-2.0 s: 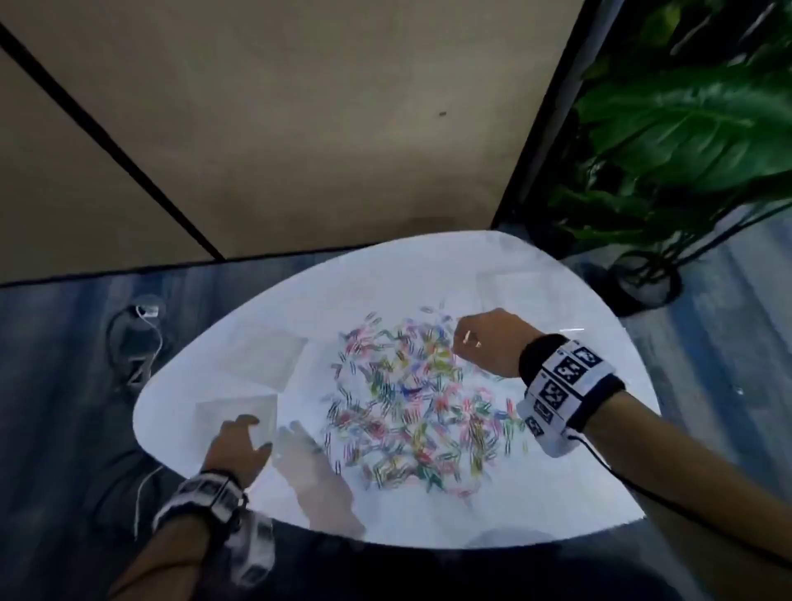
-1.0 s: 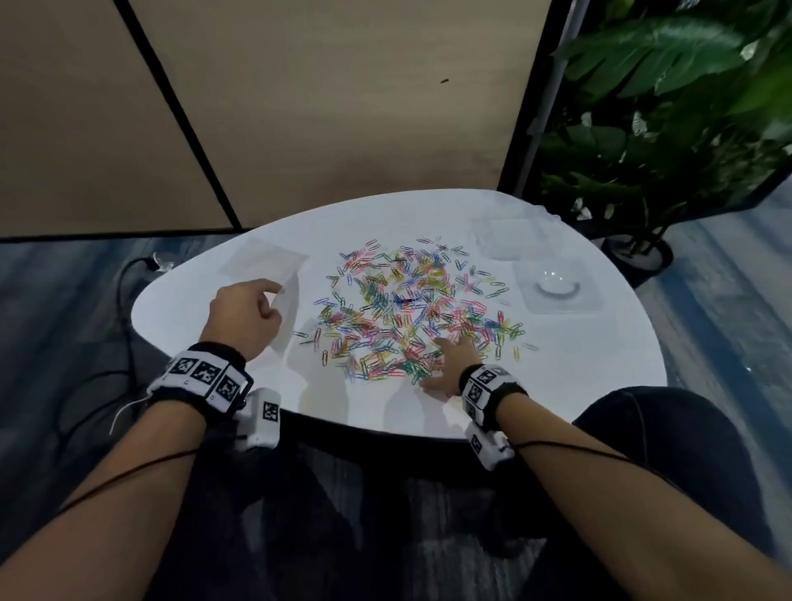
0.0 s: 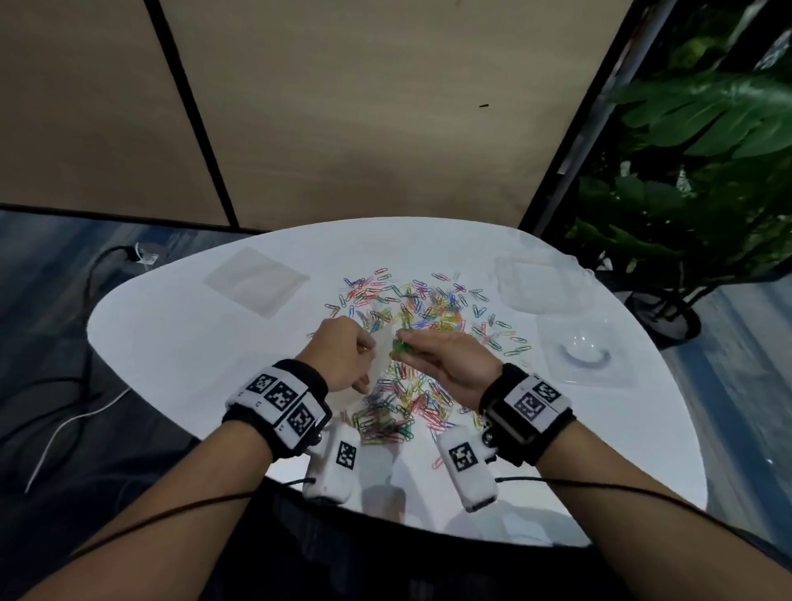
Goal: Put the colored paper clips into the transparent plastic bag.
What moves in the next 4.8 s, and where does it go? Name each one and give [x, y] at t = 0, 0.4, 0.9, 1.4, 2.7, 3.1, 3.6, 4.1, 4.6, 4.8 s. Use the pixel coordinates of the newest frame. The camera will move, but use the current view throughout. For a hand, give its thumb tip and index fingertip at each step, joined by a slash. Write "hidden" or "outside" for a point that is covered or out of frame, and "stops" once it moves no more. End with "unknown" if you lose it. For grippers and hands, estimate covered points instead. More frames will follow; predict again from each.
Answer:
transparent plastic bag: [377, 359] [382, 397] [378, 391] [365, 340] [415, 387] [418, 386] [419, 354] [415, 358] [426, 364] [429, 360]
pinch of colored paper clips: [400, 344] [404, 364] hidden hidden hidden hidden hidden hidden hidden hidden
pinch of colored paper clips: hidden hidden hidden hidden hidden hidden hidden hidden [508, 389] [501, 359]
left hand: [368, 352]/[370, 346] [395, 353]/[403, 355] [384, 344]/[395, 346] [344, 316]/[353, 325] [419, 339]/[429, 349] [417, 335]/[429, 348] [402, 326]/[410, 342] [401, 327]/[408, 345] [417, 335]/[421, 345] [420, 333]/[430, 346]
right hand: [409, 336]/[400, 338] [402, 378]/[393, 369] [398, 370]/[386, 356] [441, 386]/[432, 361] [435, 362]/[421, 368] [436, 352]/[425, 360] [548, 438]/[562, 384] [485, 421]/[509, 370] [510, 397]/[511, 395] [502, 361]/[498, 360]

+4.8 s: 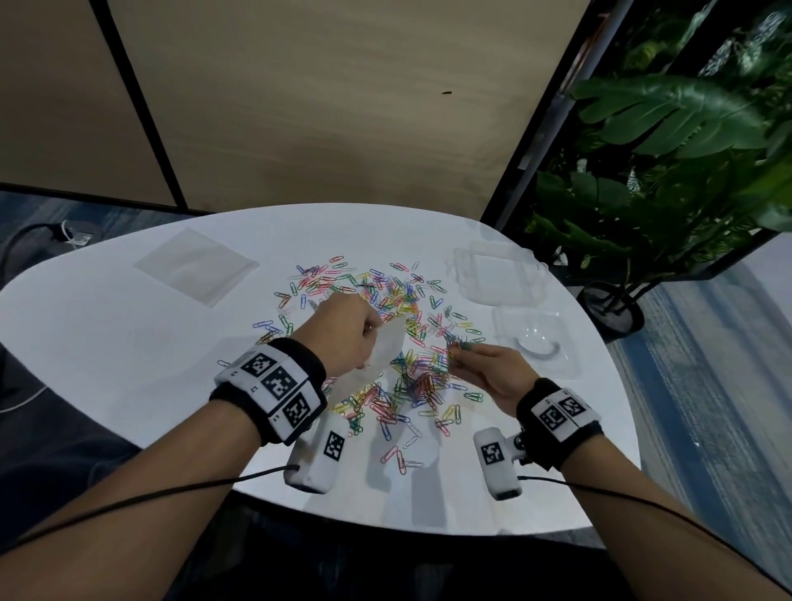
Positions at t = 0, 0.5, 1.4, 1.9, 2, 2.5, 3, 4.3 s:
transparent plastic bag: [376, 352] [368, 377] [368, 375] [370, 351] [366, 339] [339, 339] [352, 340] [378, 342]
pinch of colored paper clips: [453, 351] [388, 331] [380, 326] hidden hidden hidden hidden hidden
left hand: [368, 323]/[377, 337] [373, 322]/[381, 339] [371, 317]/[384, 321] [357, 309]/[373, 318] [344, 306]/[364, 319] [326, 302]/[339, 310] [341, 307]/[354, 321] [361, 308]/[374, 307]
right hand: [453, 352]/[450, 352] [393, 331]/[390, 328] [388, 337]/[379, 333] [408, 329]/[398, 325] [434, 362]/[432, 342] [425, 413]/[424, 367] [438, 381]/[439, 380] [454, 371]/[456, 346]

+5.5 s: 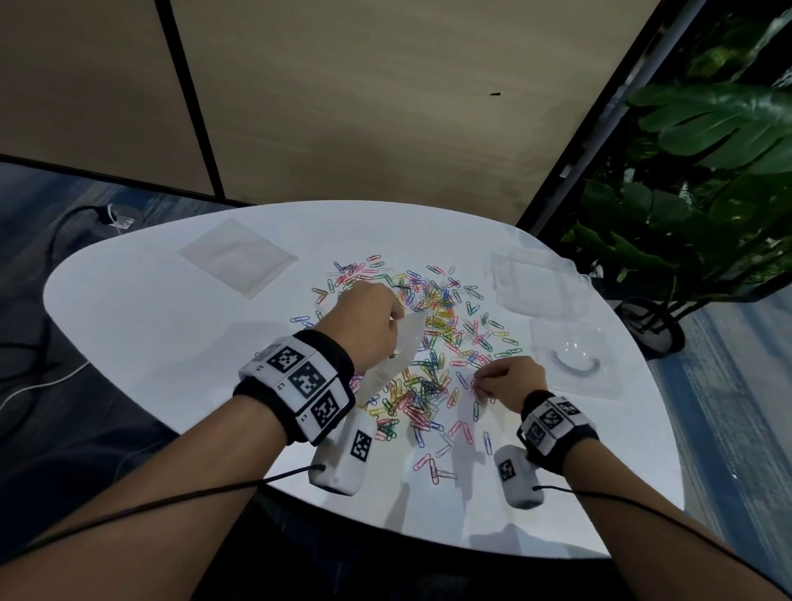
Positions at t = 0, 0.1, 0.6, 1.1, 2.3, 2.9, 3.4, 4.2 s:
transparent plastic bag: [398, 349] [402, 350] [398, 383] [399, 355] [368, 346] [376, 379] [381, 337] [266, 332]
pinch of colored paper clips: [475, 379] [474, 365] [417, 336] hidden hidden hidden hidden hidden
left hand: [389, 318]/[400, 326] [390, 318]/[399, 335] [412, 327]/[423, 337] [389, 321]/[400, 330] [357, 312]/[375, 312] [387, 321]/[403, 322] [365, 294]/[382, 293] [244, 288]/[266, 290]
right hand: [476, 388]/[475, 384] [476, 371]/[478, 367] [419, 350]/[417, 339] [491, 479]/[509, 435] [437, 379]/[437, 383] [397, 346]/[392, 332] [434, 323]/[423, 316] [406, 391]/[400, 388]

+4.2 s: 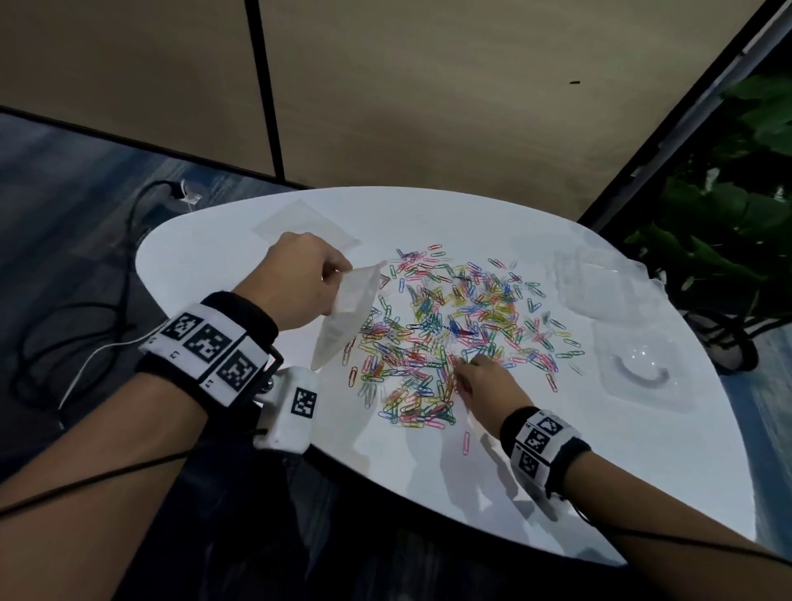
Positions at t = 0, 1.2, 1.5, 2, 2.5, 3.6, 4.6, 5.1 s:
transparent plastic bag: [348, 312] [405, 370] [405, 352] [411, 328] [411, 327] [407, 362] [297, 318] [311, 321]
pinch of colored paper clips: hidden hidden hidden hidden hidden hidden [426, 390] [425, 332]
left hand: [332, 268]/[349, 271] [424, 315]/[439, 318] [414, 301]/[430, 304] [404, 296]/[417, 296] [404, 293]/[417, 293] [425, 307]/[437, 320] [283, 285]/[301, 285] [296, 290]/[313, 285]
right hand: [466, 382]/[459, 379] [425, 345]/[426, 338] [444, 328]/[433, 312] [459, 444]/[481, 380] [454, 378]/[454, 361] [430, 332]/[424, 318] [442, 393]/[432, 400] [429, 343]/[429, 334]

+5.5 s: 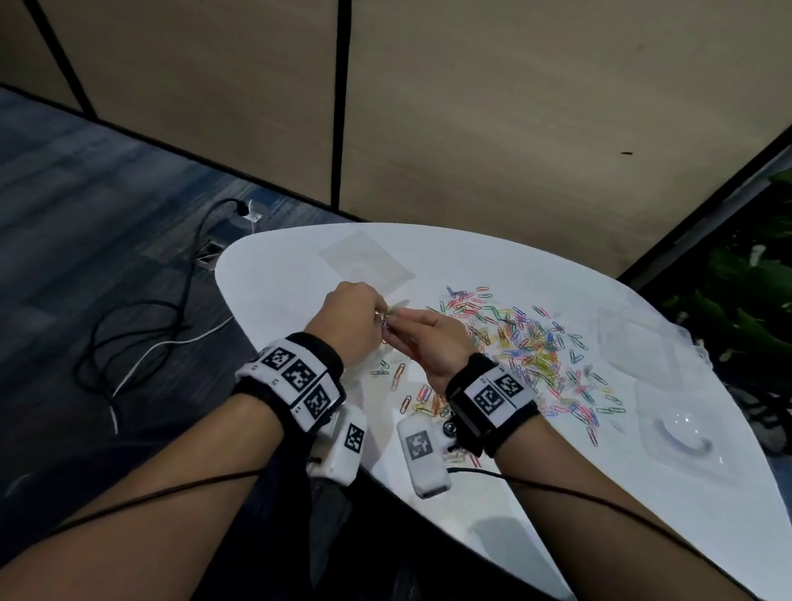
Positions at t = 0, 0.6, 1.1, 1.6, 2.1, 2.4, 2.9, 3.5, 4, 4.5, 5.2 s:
transparent plastic bag: [369, 363] [353, 355] [356, 324] [368, 331] [377, 335] [373, 348] [368, 365] [384, 337] [408, 347] [417, 359] [393, 382]
pinch of colored paper clips: hidden hidden hidden [425, 391] [435, 315] [390, 323] hidden hidden hidden hidden hidden
pinch of colored paper clips: hidden hidden hidden hidden hidden hidden hidden hidden [433, 433] [458, 323] [424, 337]
left hand: [372, 315]/[387, 323] [350, 308]/[366, 320] [332, 302]/[345, 319] [347, 312]/[364, 322] [359, 317]/[371, 332] [369, 319]/[381, 328] [368, 321]/[379, 328] [365, 312]/[379, 312] [391, 324]/[401, 325] [400, 331]/[412, 337] [416, 329]/[430, 333]
right hand: [389, 324]/[388, 318] [383, 315]/[357, 320] [377, 399]/[377, 367] [431, 394]/[424, 397] [447, 311]/[442, 311] [391, 320]/[384, 321] [382, 342]/[373, 345] [413, 452]/[404, 416] [455, 447]/[439, 445] [462, 329]/[462, 317] [421, 354]/[414, 339]

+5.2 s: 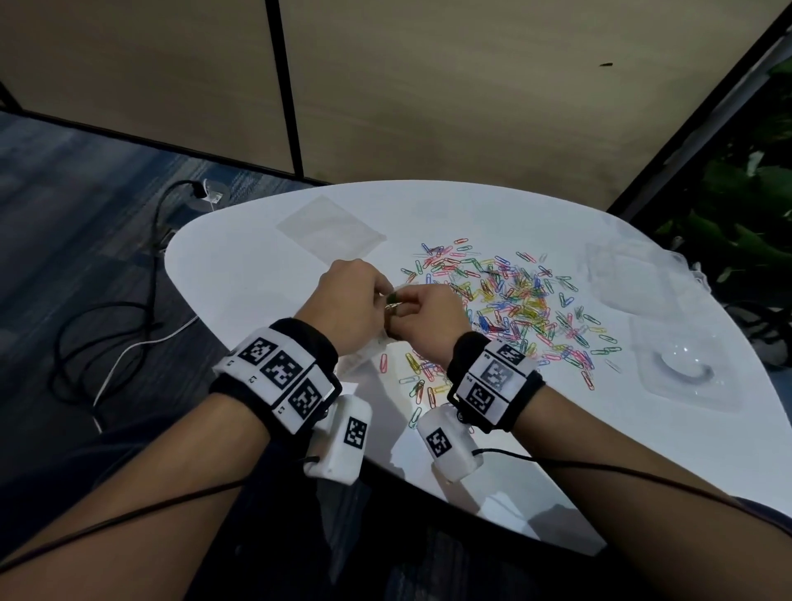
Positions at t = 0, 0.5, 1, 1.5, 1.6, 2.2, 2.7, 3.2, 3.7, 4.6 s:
transparent plastic bag: [364, 357] [356, 348] [359, 319] [370, 320] [372, 318] [388, 318] [398, 361] [392, 359] [401, 325] [403, 328]
pinch of colored paper clips: hidden hidden hidden hidden [430, 364] [444, 298] [415, 315] hidden hidden hidden
left hand: [380, 296]/[397, 298] [362, 288]/[378, 285] [340, 280]/[355, 275] [354, 283]/[368, 278] [354, 283]/[371, 281] [371, 290]/[386, 289] [404, 319]/[421, 327] [399, 307]/[418, 315] [382, 297]/[399, 294] [385, 299]/[403, 291]
right hand: [391, 322]/[383, 307] [395, 308]/[377, 302] [382, 431]/[378, 381] [468, 419]/[429, 374] [465, 416]/[436, 379] [448, 301]/[444, 294] [412, 334]/[402, 326] [425, 332]/[399, 345] [451, 430]/[491, 354] [478, 325]/[480, 321]

